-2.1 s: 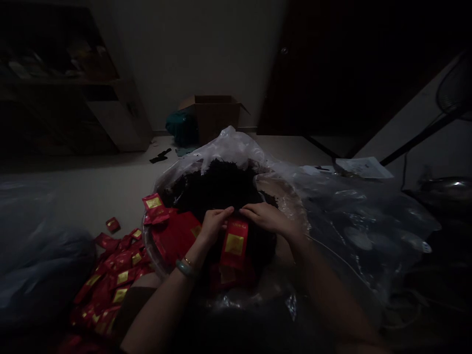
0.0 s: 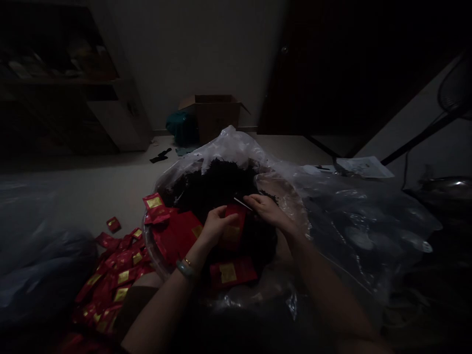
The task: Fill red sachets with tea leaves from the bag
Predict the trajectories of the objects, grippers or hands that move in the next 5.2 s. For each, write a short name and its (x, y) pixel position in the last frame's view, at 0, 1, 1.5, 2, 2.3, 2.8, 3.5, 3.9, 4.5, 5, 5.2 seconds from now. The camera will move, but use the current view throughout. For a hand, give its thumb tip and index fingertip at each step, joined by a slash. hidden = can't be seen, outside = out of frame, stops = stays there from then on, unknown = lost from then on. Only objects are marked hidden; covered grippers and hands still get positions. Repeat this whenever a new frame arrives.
red sachet with gold label: (233, 272) (233, 272) (236, 271) (242, 245) (234, 215) (233, 221) (237, 209) (238, 209) (238, 211) (225, 205) (216, 201)
black corded handheld heat sealer: (253, 207) (268, 200) (269, 202) (267, 208) (267, 210) (268, 215) stops
left hand: (242, 214)/(238, 210) (219, 196)/(229, 203) (238, 274)/(239, 260) (239, 244)/(240, 244) (231, 214)/(230, 214) (227, 212)/(226, 214) (226, 208)/(231, 206) (228, 215)/(233, 204) (235, 222)/(237, 207) (227, 212)/(223, 199) (223, 204)/(215, 192)
right hand: (242, 198)/(241, 207) (251, 197)/(257, 183) (253, 204)/(254, 190) (253, 206)/(252, 199) (239, 205)/(230, 199) (235, 205)/(230, 201) (233, 212)/(235, 214) (233, 212)/(231, 216) (234, 205)/(226, 219) (253, 187)/(239, 191) (231, 235)/(228, 198)

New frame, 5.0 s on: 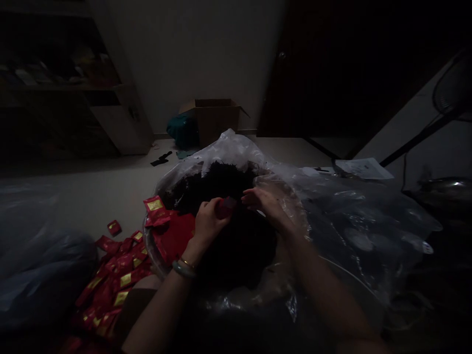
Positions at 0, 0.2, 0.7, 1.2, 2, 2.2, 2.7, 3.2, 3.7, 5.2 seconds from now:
red sachet with gold label: (224, 207) (215, 203) (213, 204) (209, 202) (209, 201) (207, 201) (212, 203) (212, 203) (213, 203) (227, 212)
left hand: (227, 215)/(223, 202) (223, 206)/(214, 195) (221, 205)/(212, 195) (218, 203)/(209, 193) (218, 203)/(208, 192) (217, 202)/(207, 193) (221, 205)/(211, 194) (221, 206)/(212, 195) (220, 205)/(210, 196) (232, 219)/(227, 204)
right hand: (251, 189)/(238, 193) (231, 237)/(227, 201) (231, 248)/(216, 223) (222, 273)/(215, 223) (235, 287)/(214, 234) (233, 266)/(215, 226) (236, 213)/(240, 191) (233, 220)/(228, 199) (231, 228)/(226, 206) (237, 210)/(229, 195)

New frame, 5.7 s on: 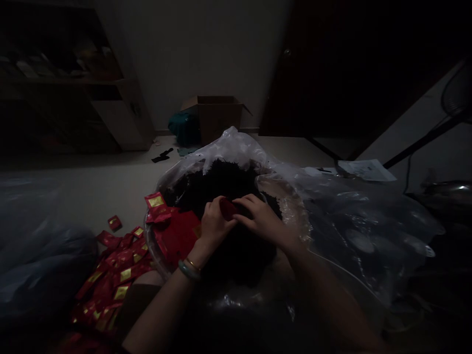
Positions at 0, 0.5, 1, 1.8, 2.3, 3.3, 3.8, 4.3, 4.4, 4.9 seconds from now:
red sachet with gold label: (228, 208) (229, 211) (228, 213) (232, 232) (229, 213) (232, 209) (219, 204) (220, 204) (222, 204) (230, 209)
left hand: (233, 216)/(225, 199) (238, 218)/(228, 198) (233, 220)/(232, 217) (231, 203)/(229, 213) (238, 223)/(236, 213) (233, 216)/(230, 202) (230, 208)/(219, 195) (231, 210)/(220, 196) (230, 211)/(221, 196) (237, 217)/(231, 202)
right hand: (235, 217)/(230, 204) (237, 218)/(233, 212) (236, 216)/(230, 207) (235, 208)/(237, 211) (236, 209)/(233, 206) (238, 203)/(239, 207) (232, 246)/(231, 208) (238, 222)/(233, 211) (241, 214)/(238, 201) (242, 201)/(240, 192)

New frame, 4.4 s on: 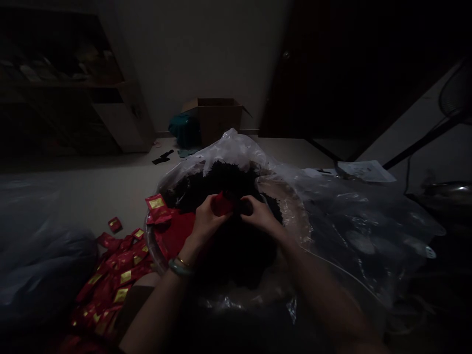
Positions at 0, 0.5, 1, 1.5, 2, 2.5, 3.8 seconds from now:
red sachet with gold label: (222, 206) (230, 210) (233, 216) (231, 212) (225, 209) (230, 214) (239, 229)
left hand: (230, 212)/(221, 197) (238, 218)/(231, 203) (238, 223)/(234, 209) (235, 220)/(229, 206) (235, 213)/(217, 197) (229, 215)/(235, 206) (234, 216)/(232, 206)
right hand: (241, 215)/(239, 202) (242, 202)/(240, 193) (242, 214)/(236, 206) (238, 210)/(230, 203) (236, 208)/(233, 200) (236, 220)/(231, 215) (239, 211)/(238, 202)

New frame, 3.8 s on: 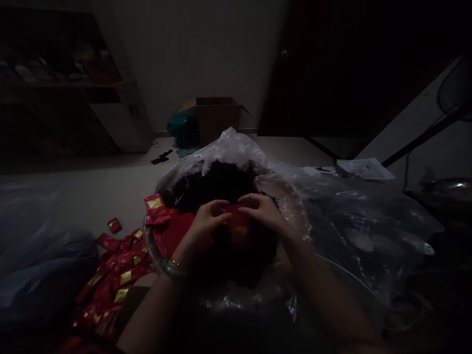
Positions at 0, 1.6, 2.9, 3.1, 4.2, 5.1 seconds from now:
red sachet with gold label: (237, 228) (231, 217) (237, 228) (237, 228) (234, 240) (233, 239)
black corded handheld heat sealer: hidden (267, 200) (250, 210) (250, 211) (248, 214) (247, 214)
left hand: (233, 215)/(230, 206) (245, 221)/(238, 212) (251, 232)/(244, 219) (252, 232)/(244, 218) (238, 211)/(235, 211) (236, 210)/(234, 210)
right hand: (238, 210)/(236, 202) (255, 204)/(256, 195) (247, 217)/(244, 212) (247, 216)/(243, 214) (241, 218)/(239, 216) (238, 217)/(238, 219)

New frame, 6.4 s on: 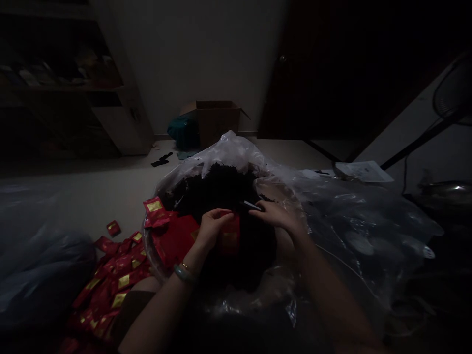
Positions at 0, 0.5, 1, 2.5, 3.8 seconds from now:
red sachet with gold label: (229, 234) (233, 232) (251, 213) (86, 295) (86, 295)
black corded handheld heat sealer: (260, 210) hidden hidden (258, 224) (258, 224)
red sachet with gold label: hidden hidden hidden (192, 238) (206, 229)
left hand: (236, 215)/(232, 212) (234, 210)/(235, 213) (219, 204)/(224, 203) (188, 224)/(181, 226) (213, 221)/(218, 201)
right hand: (249, 211)/(252, 211) (232, 212)/(232, 212) (259, 194)/(256, 197) (205, 258)/(201, 246) (215, 227)/(213, 210)

